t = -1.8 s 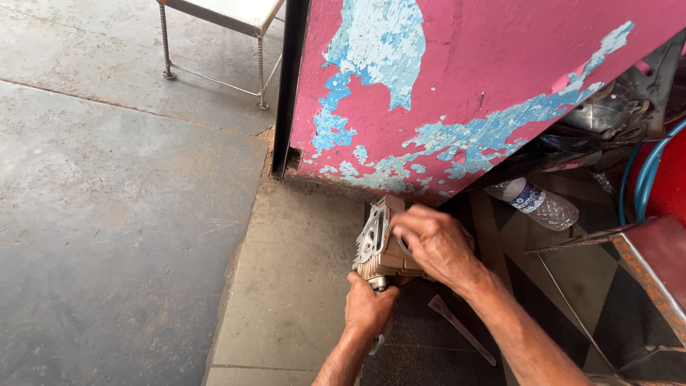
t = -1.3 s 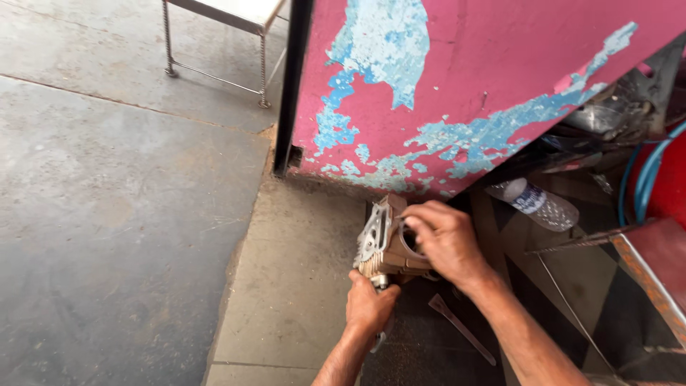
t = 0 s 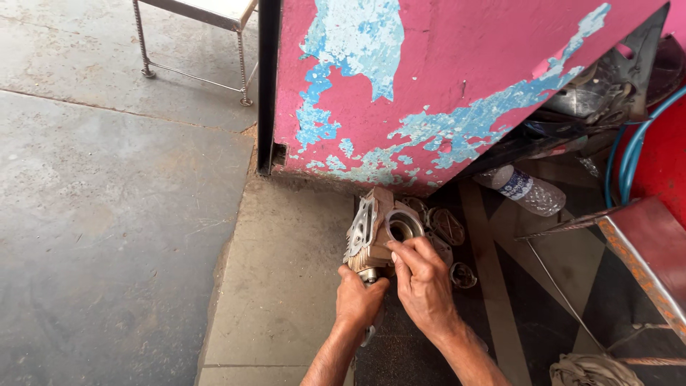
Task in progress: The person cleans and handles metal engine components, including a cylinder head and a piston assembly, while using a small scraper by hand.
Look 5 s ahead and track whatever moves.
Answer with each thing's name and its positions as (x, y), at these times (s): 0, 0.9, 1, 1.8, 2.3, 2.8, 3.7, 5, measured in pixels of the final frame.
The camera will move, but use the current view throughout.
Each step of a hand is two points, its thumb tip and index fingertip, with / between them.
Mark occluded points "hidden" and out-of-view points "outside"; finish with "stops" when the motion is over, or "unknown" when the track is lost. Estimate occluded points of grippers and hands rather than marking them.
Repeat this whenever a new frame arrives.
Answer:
right hand: (395, 256)/(389, 243) (389, 251)/(382, 235) (392, 256)/(383, 241) (388, 250)/(382, 234) (387, 232)/(383, 219) (384, 242)/(380, 231) stops

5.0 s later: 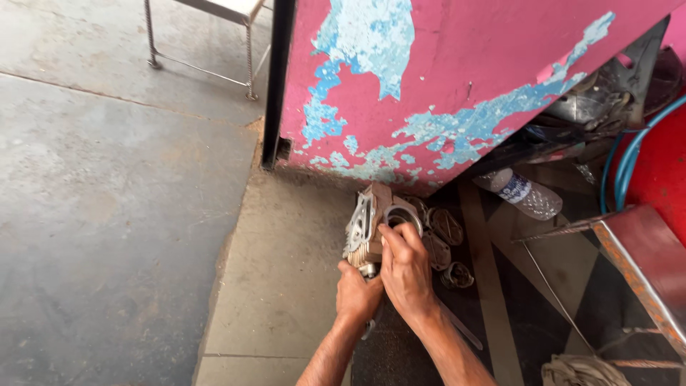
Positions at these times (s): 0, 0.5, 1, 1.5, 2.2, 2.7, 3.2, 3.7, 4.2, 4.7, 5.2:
small flat scraper blade: hidden (419, 247) (380, 244) (395, 246) (394, 249) (388, 262) (391, 261) (376, 257) (387, 257) (369, 255) (387, 251)
right hand: (386, 240)/(383, 225) (429, 250)/(425, 245) (388, 247)/(386, 245) (401, 245)/(402, 238) (401, 248)/(401, 242) (397, 264)/(393, 261) (402, 264)/(399, 259) (385, 259)/(383, 255) (394, 258)/(396, 256) (376, 255)/(377, 254) (395, 252)/(397, 252)

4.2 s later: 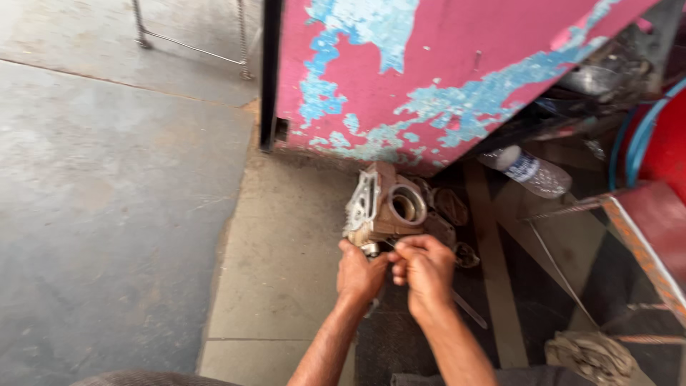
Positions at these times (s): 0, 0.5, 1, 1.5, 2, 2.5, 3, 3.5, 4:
small flat scraper blade: (390, 244) (371, 243) (390, 238) (380, 236) (387, 238) (365, 233) (428, 248) (424, 278) (411, 273)
left hand: (388, 254)/(351, 248) (384, 256)/(356, 253) (384, 252)/(353, 249) (388, 247)/(352, 249) (385, 249)/(348, 247) (378, 246)/(352, 251) (382, 254)/(347, 243) (390, 251)/(364, 238) (386, 247)/(362, 238)
right hand: (398, 246)/(400, 243) (379, 243)/(380, 241) (399, 240)/(401, 239) (387, 238)/(389, 237) (396, 237)/(398, 234) (375, 238)/(375, 235) (441, 254)/(439, 255) (434, 285)/(428, 281) (422, 277)/(415, 277)

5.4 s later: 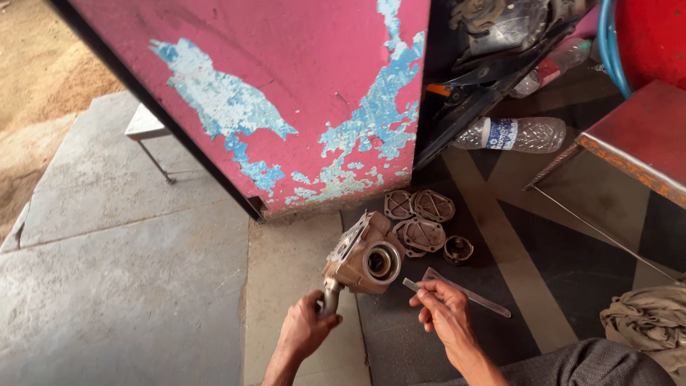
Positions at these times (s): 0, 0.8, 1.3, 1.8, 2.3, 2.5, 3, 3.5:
finned cylinder head with intake pipe: (362, 255) (337, 253) (342, 263) (321, 253) (326, 263) (328, 258) (329, 258) (328, 249)
small flat scraper blade: (413, 286) (420, 288) (419, 286) (409, 292) (406, 298) stops
left hand: (340, 319)/(327, 307) (320, 250)/(296, 259) (324, 199)/(309, 216) (270, 194)/(270, 210) (258, 229)/(265, 243) (257, 233)/(265, 245) (259, 235)/(265, 246) (255, 213)/(260, 227)
right hand: (421, 291)/(415, 288) (428, 294)/(425, 290) (428, 293)/(423, 288) (417, 299)/(413, 296) (415, 303)/(411, 301) stops

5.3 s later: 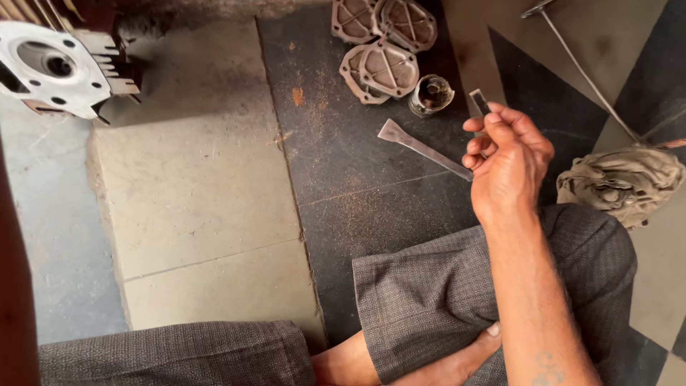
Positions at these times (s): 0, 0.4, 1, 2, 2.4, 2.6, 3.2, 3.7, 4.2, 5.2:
small flat scraper blade: (480, 104) (476, 108) (329, 174) (387, 178) (384, 185) (387, 182) (391, 191) (395, 198) stops
tied bunch of finned engine covers: (383, 45) (383, 45) (383, 45) (384, 46) (350, 78) (321, 102) (327, 107) (322, 102) (329, 124) (324, 122)
right hand: (491, 117)/(487, 110) (487, 122)/(484, 113) (348, 168)/(348, 165) (395, 177)/(386, 176) (393, 185)/(383, 182) (395, 180)/(383, 171) (358, 178)/(368, 121) (348, 134)/(350, 121) (388, 123)/(371, 131) (372, 128)/(352, 141)

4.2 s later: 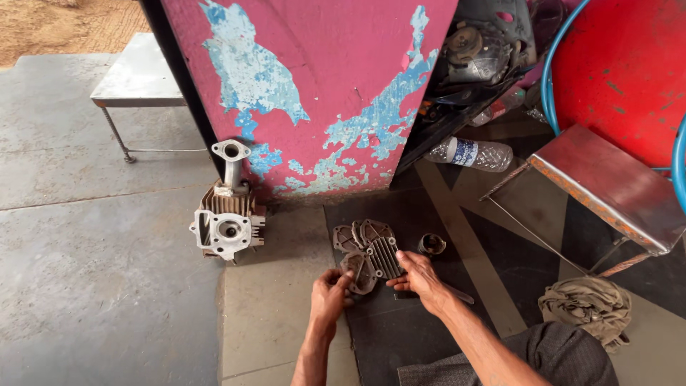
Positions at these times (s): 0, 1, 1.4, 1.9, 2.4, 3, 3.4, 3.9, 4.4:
left hand: (354, 273)/(350, 271) (351, 257)/(356, 259) (347, 259)/(353, 252) (359, 270)/(358, 267) (357, 249)/(356, 249) (352, 237)/(348, 237) (362, 242)/(366, 239) (367, 247)/(365, 244) (362, 248)/(363, 242)
right hand: (398, 252)/(390, 259) (391, 254)/(380, 262) (389, 263)/(381, 275) (373, 263)/(366, 254) (365, 247)/(367, 244) (365, 240)/(364, 239) (366, 239)/(356, 229) (369, 235)/(367, 234) (363, 245)/(362, 244)

